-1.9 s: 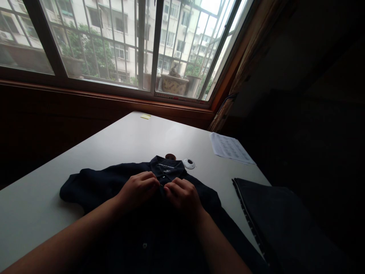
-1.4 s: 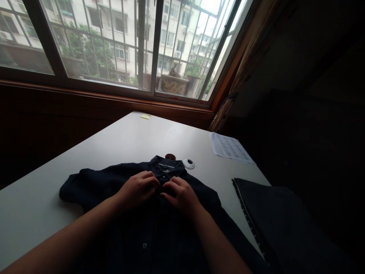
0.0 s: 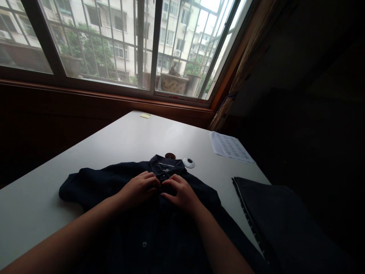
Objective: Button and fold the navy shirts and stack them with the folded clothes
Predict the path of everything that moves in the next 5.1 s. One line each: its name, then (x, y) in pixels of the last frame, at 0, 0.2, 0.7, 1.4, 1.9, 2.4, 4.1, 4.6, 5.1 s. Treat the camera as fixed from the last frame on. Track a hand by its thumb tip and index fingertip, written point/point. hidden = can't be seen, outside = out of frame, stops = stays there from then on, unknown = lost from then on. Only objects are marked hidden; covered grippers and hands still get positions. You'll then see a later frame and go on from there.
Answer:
left hand: (157, 189)/(159, 188) (157, 189)/(162, 189) (156, 189)/(162, 188) (156, 185)/(161, 184) (152, 177)/(155, 177) (154, 180)/(155, 184) (156, 201)/(156, 202) (159, 207)/(159, 206) (161, 206)/(157, 206)
right hand: (163, 195)/(162, 185) (163, 196)/(162, 186) (164, 193)/(162, 185) (167, 188)/(164, 186) (159, 203)/(155, 200) (162, 207)/(167, 204) (167, 200)/(171, 192) (164, 200)/(169, 192) (168, 205)/(165, 197)

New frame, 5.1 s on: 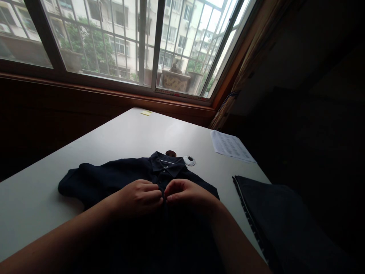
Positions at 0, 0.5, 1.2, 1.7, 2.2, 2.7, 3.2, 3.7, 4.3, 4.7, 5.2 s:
right hand: (169, 203)/(166, 195) (166, 203)/(164, 198) (167, 201)/(165, 199) (166, 201)/(165, 202) (168, 201)/(168, 201) (167, 201)/(168, 201) (167, 201)/(168, 201) (168, 202)/(168, 201) (166, 199)/(166, 199) stops

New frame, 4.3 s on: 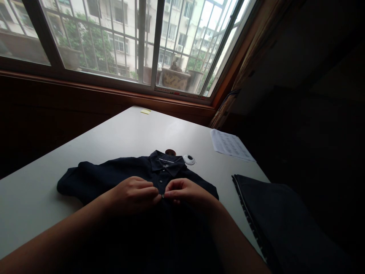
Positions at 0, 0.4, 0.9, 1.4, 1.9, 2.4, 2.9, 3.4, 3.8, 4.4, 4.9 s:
right hand: (165, 197)/(165, 197) (166, 198)/(166, 197) (164, 202)/(164, 198) (165, 197)/(165, 197) (165, 193)/(169, 190) (164, 195)/(164, 193) (164, 201)/(162, 197) (164, 198)/(162, 197) (164, 203)/(163, 199) (165, 203)/(165, 199) (169, 187)/(166, 185)

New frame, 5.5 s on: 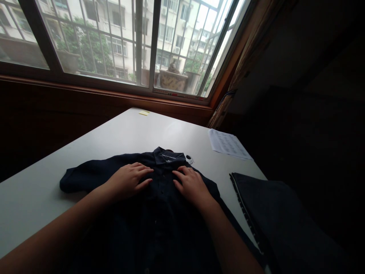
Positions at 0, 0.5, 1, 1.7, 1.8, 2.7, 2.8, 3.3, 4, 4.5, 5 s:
left hand: (152, 180)/(155, 173) (150, 184)/(156, 170) (150, 181)/(156, 168) (150, 181)/(155, 170) (150, 181)/(155, 170) (163, 217)/(171, 214) (164, 220)/(171, 217) (162, 217)/(161, 219) (163, 218)/(160, 219) (155, 220)/(158, 221) (160, 219)/(159, 223)
right hand: (175, 181)/(172, 172) (182, 175)/(180, 168) (148, 250)/(144, 243) (175, 226)/(173, 224) (173, 224)/(171, 217) (174, 219)/(175, 212) (173, 219)/(177, 213) (175, 218)/(178, 216) (166, 235)/(169, 228) (171, 224)/(168, 226) (170, 222)/(169, 226)

